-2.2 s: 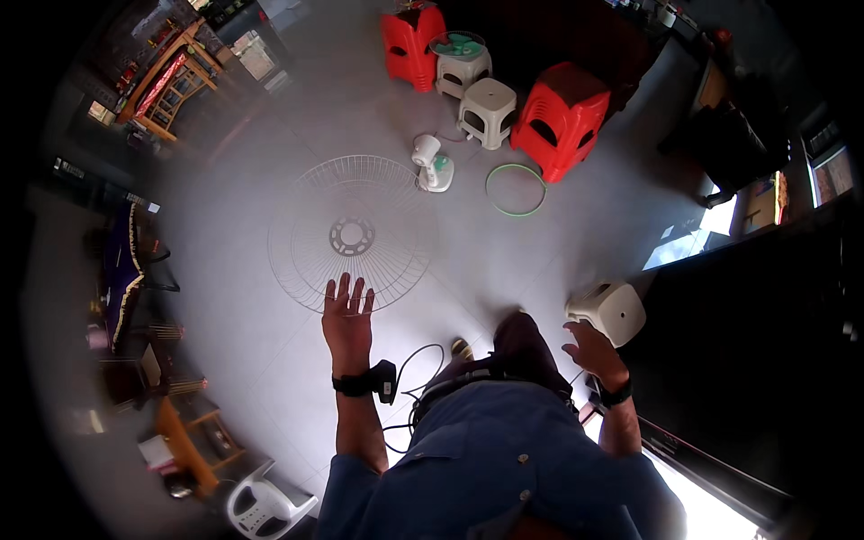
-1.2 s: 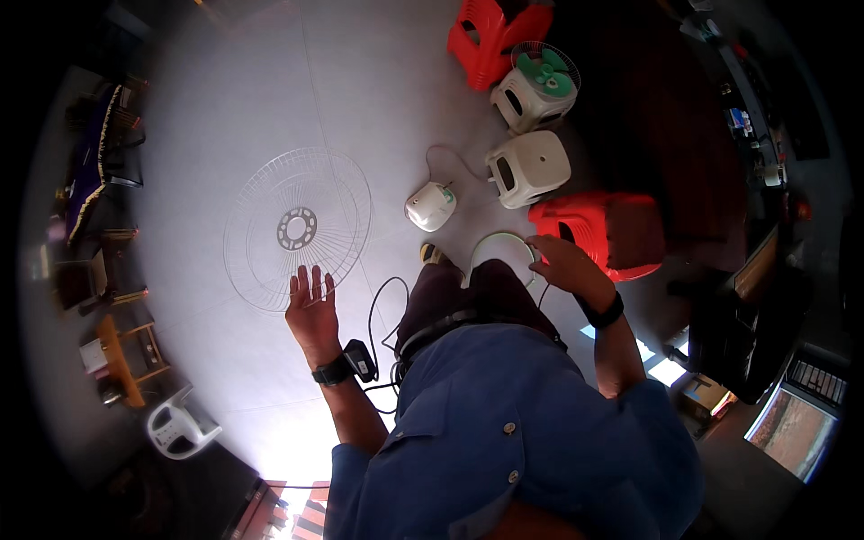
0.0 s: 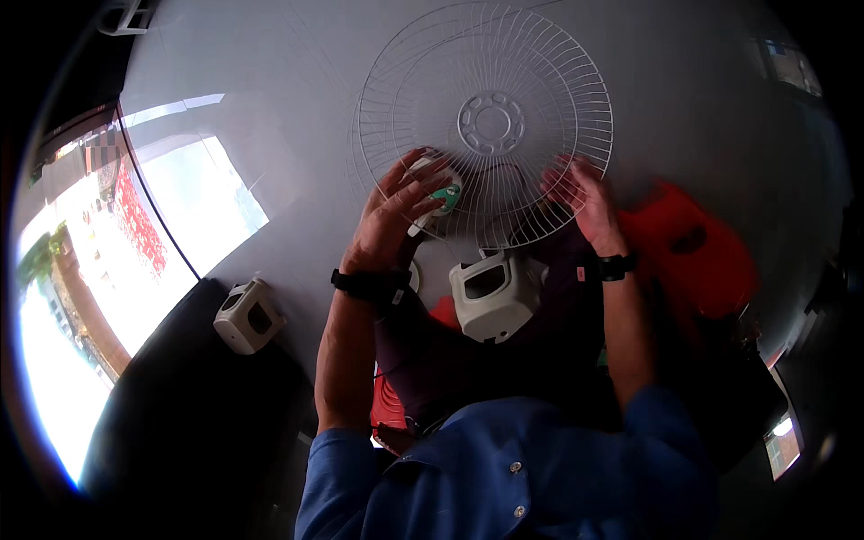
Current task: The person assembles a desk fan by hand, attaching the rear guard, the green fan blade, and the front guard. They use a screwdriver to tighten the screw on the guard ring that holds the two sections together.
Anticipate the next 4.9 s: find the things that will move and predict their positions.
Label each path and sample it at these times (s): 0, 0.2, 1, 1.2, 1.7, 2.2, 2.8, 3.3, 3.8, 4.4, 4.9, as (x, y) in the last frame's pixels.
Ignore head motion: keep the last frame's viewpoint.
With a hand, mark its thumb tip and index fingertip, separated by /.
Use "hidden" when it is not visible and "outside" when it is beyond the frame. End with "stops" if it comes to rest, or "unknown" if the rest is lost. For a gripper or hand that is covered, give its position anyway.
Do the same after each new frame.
white wire rear fan guard: (489, 123) (507, 109) (537, 110) (526, 115) (503, 125) (603, 144) (631, 233) (454, 290) (436, 272) stops
white and green desk fan body: (435, 189) (435, 189) (436, 244) (436, 239) (442, 241) (461, 297) (490, 371) (484, 351) stops
left hand: (418, 181)/(427, 151) (343, 168)/(351, 155) (426, 241)/(423, 233) (430, 233)/(425, 225) (433, 232)/(428, 222) (421, 247)/(415, 223) (412, 298)/(451, 271) (413, 279)/(465, 268) (418, 289)/(478, 255) stops
right hand: (574, 163)/(558, 158) (556, 161)/(545, 154) (559, 172)/(552, 164) (556, 175)/(549, 167) (548, 180)/(541, 170) (640, 220)/(625, 202) (676, 287)/(664, 269) (564, 303)/(548, 291) (533, 280)/(521, 267) (533, 274)/(523, 254) (529, 276)/(520, 257)

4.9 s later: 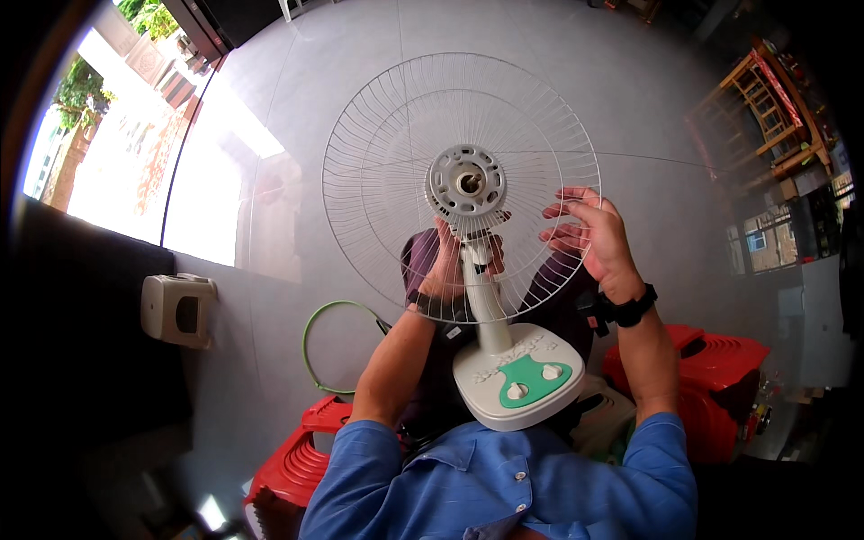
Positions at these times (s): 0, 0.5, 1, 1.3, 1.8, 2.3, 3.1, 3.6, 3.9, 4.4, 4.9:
right hand: (572, 202)/(561, 194) (573, 211)/(562, 201) (574, 209)/(566, 201) (564, 223)/(557, 213) (568, 226)/(561, 214) (572, 223)/(565, 210) (558, 251)/(549, 236) (596, 146)/(582, 153) (577, 118)/(568, 128) (544, 105)/(541, 114) (571, 169)/(574, 153)

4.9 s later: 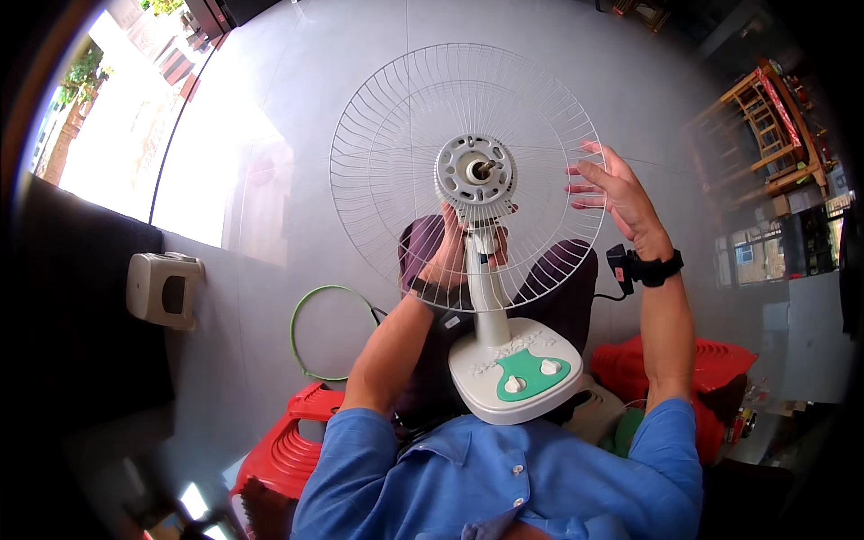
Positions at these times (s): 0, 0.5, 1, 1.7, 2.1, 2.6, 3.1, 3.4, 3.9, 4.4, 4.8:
white wire rear fan guard: (474, 171) (480, 172) (475, 173) (481, 175) (444, 165) (449, 160) (442, 148) (446, 149) (453, 156) (481, 166) (477, 166)
white and green desk fan body: (489, 301) (488, 299) (487, 301) (484, 302) (472, 300) (459, 280) (443, 270) (447, 271) (463, 277) (476, 288) (474, 287)
white plastic guard lock nut: hidden hidden hidden hidden hidden (603, 453) (603, 453) (598, 448) (683, 371) (502, 149) (483, 157)
left hand: (436, 201)/(512, 212) (436, 198)/(515, 214) (432, 200)/(512, 213) (434, 201)/(499, 217) (426, 198)/(477, 208) (434, 188)/(486, 198) (418, 178)/(475, 189) (424, 176)/(480, 190) (427, 181)/(483, 197) (443, 187)/(493, 212) (439, 187)/(494, 207)
right hand: (581, 161)/(582, 147) (590, 193)/(576, 178) (584, 194)/(574, 181) (508, 205)/(506, 159) (547, 204)/(565, 170) (696, 439)/(694, 436) (594, 453)/(603, 452) (576, 448)/(590, 447) (648, 389)/(667, 380) (517, 164)/(513, 130) (498, 172)/(489, 138)

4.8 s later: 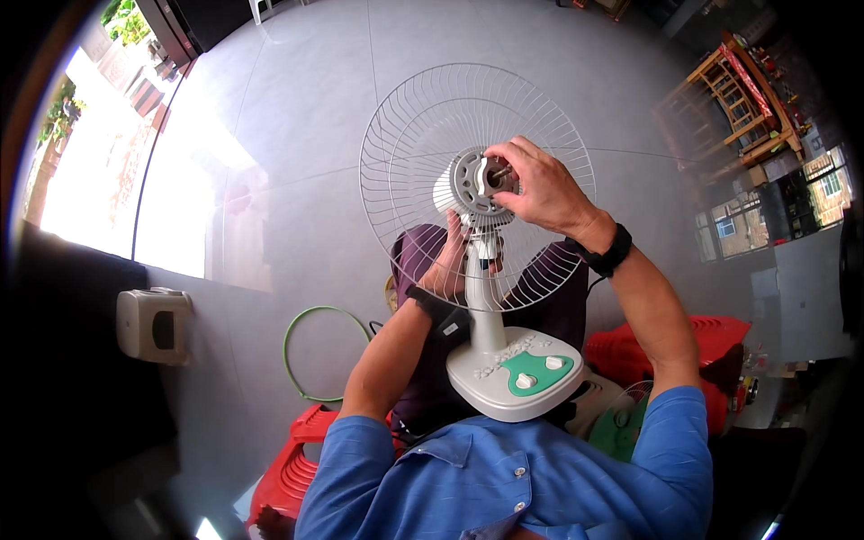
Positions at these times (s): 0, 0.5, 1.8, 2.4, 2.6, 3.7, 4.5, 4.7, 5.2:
right hand: (503, 191)/(491, 155) (496, 195)/(488, 154) (493, 200)/(490, 163) (501, 199)/(485, 160) (496, 206)/(485, 161) (490, 201)/(488, 160) (510, 199)/(496, 165) (486, 206)/(509, 173) (489, 203)/(478, 163)

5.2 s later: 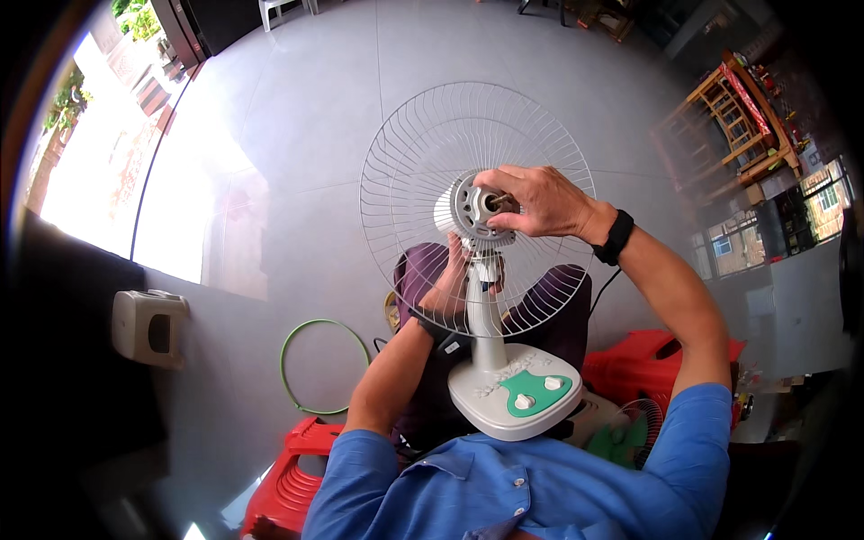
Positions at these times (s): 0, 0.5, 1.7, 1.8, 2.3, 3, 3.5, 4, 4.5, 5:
white wire rear fan guard: (481, 208) (481, 208) (457, 213) (468, 219) (501, 234) (503, 226) (502, 234) (504, 215) (478, 197) (523, 209)
white and green desk fan body: (486, 329) (485, 327) (439, 262) (442, 261) (427, 257) (503, 320) (489, 316) (464, 292) (481, 319) (484, 317)
white plastic guard lock nut: (490, 204) (489, 203) (500, 219) (505, 226) (520, 232) (542, 241) (551, 253) (549, 218) (492, 197) (569, 232)
left hand: (445, 231)/(504, 247) (441, 232)/(495, 254) (441, 256)/(452, 243) (444, 260)/(449, 246) (442, 268)/(441, 252) (466, 234)/(505, 235) (466, 230)/(498, 235) (469, 233)/(478, 232) (449, 220)/(493, 232) (469, 221)/(496, 234)
right hand: (496, 225)/(486, 186) (484, 222)/(483, 184) (507, 218)/(499, 204) (514, 228)/(507, 214) (550, 247)/(532, 238) (532, 260)/(551, 212) (533, 275)/(566, 221) (542, 242)/(557, 200) (567, 256)/(592, 192) (576, 259)/(580, 201)

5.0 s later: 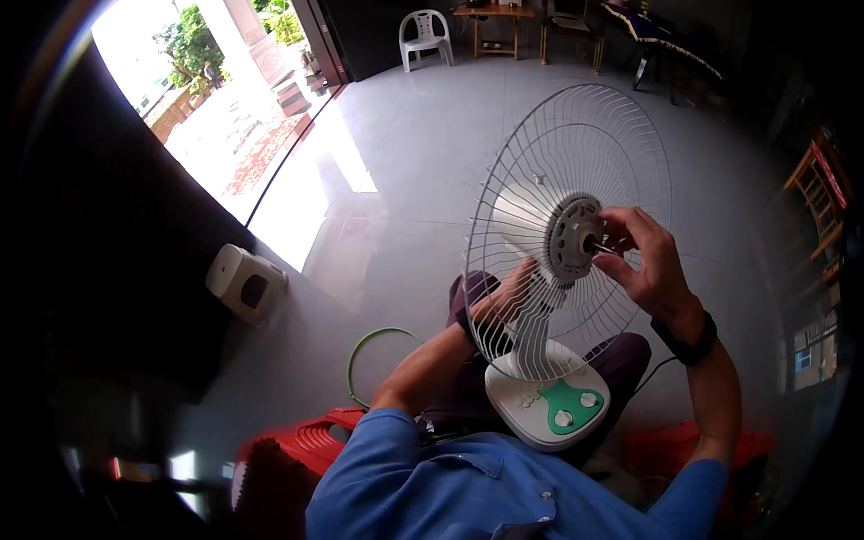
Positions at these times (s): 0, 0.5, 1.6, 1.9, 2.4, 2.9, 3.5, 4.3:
white wire rear fan guard: (571, 236) (612, 244) (630, 266) (629, 254) (634, 258) (637, 265) (593, 265) (558, 247)
white and green desk fan body: (535, 331) (535, 296) (540, 299) (539, 292) (537, 288) (539, 288) (529, 277) (532, 270)
left hand: (536, 248)/(558, 266) (551, 270)/(555, 246) (555, 282)/(558, 256) (552, 278)/(552, 265) (553, 280)/(550, 264) (554, 279)/(554, 265) (538, 270)/(532, 257) (511, 280)/(506, 275)
right hand: (590, 261)/(597, 221) (598, 245)/(600, 226) (611, 266)/(611, 246) (605, 259)/(605, 236) (608, 247)/(604, 234) (615, 251)/(609, 245) (646, 208)/(636, 212) (564, 231)/(559, 229)

